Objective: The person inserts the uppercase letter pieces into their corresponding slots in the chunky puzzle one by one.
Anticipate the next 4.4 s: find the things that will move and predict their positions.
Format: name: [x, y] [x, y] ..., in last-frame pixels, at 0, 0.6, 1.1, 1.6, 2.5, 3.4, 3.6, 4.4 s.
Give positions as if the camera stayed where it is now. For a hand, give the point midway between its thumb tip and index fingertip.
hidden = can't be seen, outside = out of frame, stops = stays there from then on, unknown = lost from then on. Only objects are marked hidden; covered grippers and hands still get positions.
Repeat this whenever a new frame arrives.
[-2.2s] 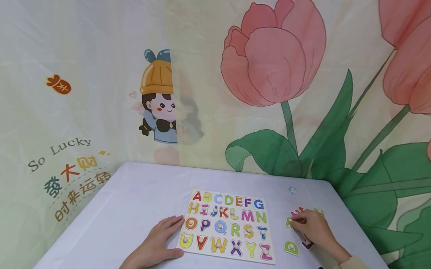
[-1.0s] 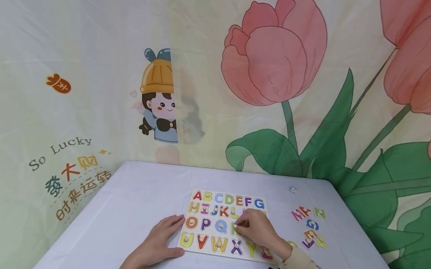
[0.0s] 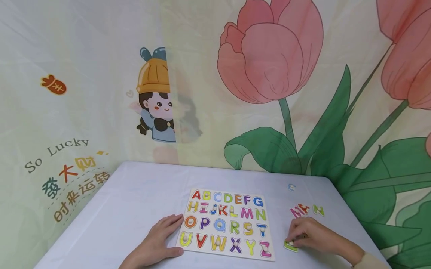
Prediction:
green letter D piece: [291, 245] [259, 219] [228, 198] stops
light blue letter C piece: [292, 187] [292, 187] [292, 187] [292, 187] [292, 186] [255, 179] [236, 182] [216, 196]
right hand: [287, 246] [257, 219] [229, 199] [225, 198] [292, 187] [255, 180] [236, 183] [215, 196]

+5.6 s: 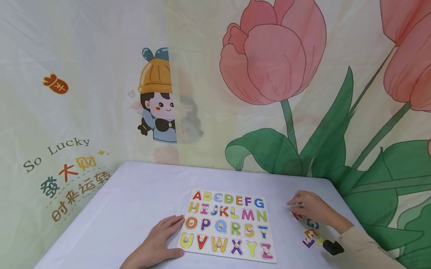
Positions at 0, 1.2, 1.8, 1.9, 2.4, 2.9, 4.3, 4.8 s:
pink letter M piece: [297, 214] [247, 213] stops
red letter A piece: [306, 211] [306, 211] [306, 211] [306, 211] [306, 210] [305, 209] [200, 195] [195, 196]
right hand: [287, 210] [249, 213] [244, 214] [244, 215] [275, 208] [302, 210] [201, 193] [194, 195]

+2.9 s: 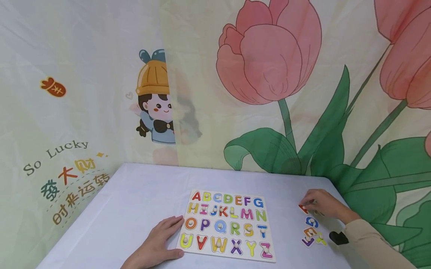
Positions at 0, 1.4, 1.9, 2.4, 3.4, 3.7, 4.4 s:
red letter A piece: [304, 208] [199, 196] stops
green letter N piece: [319, 210] [319, 210] [319, 210] [319, 210] [318, 209] [309, 208] [260, 215]
right hand: [301, 209] [200, 193] [193, 196] [213, 191] [318, 212] [310, 210] [260, 216]

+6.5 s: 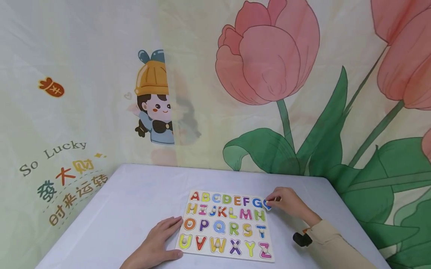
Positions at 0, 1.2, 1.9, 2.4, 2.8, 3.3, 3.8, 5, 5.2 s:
blue letter G piece: [267, 204] [257, 201] stops
purple letter F piece: hidden hidden [304, 240] [278, 222] [247, 202] stops
orange letter E piece: [308, 232] [308, 232] [308, 232] [308, 232] [308, 232] [308, 232] [308, 232] [277, 213] [251, 203]
right hand: [266, 204] [265, 206] [302, 241] [276, 224] [249, 204] [245, 204] [271, 206] [276, 214] [252, 205]

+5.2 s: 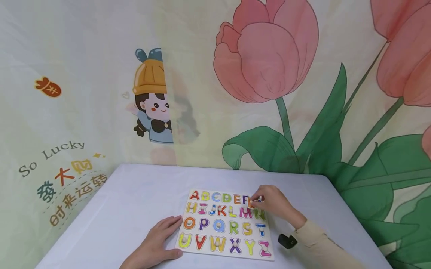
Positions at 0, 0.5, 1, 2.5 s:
orange letter E piece: [251, 203] [238, 199] stops
yellow letter Y piece: [319, 238] [319, 238] hidden [279, 235]
right hand: [251, 205] [236, 199] [243, 196] [283, 240]

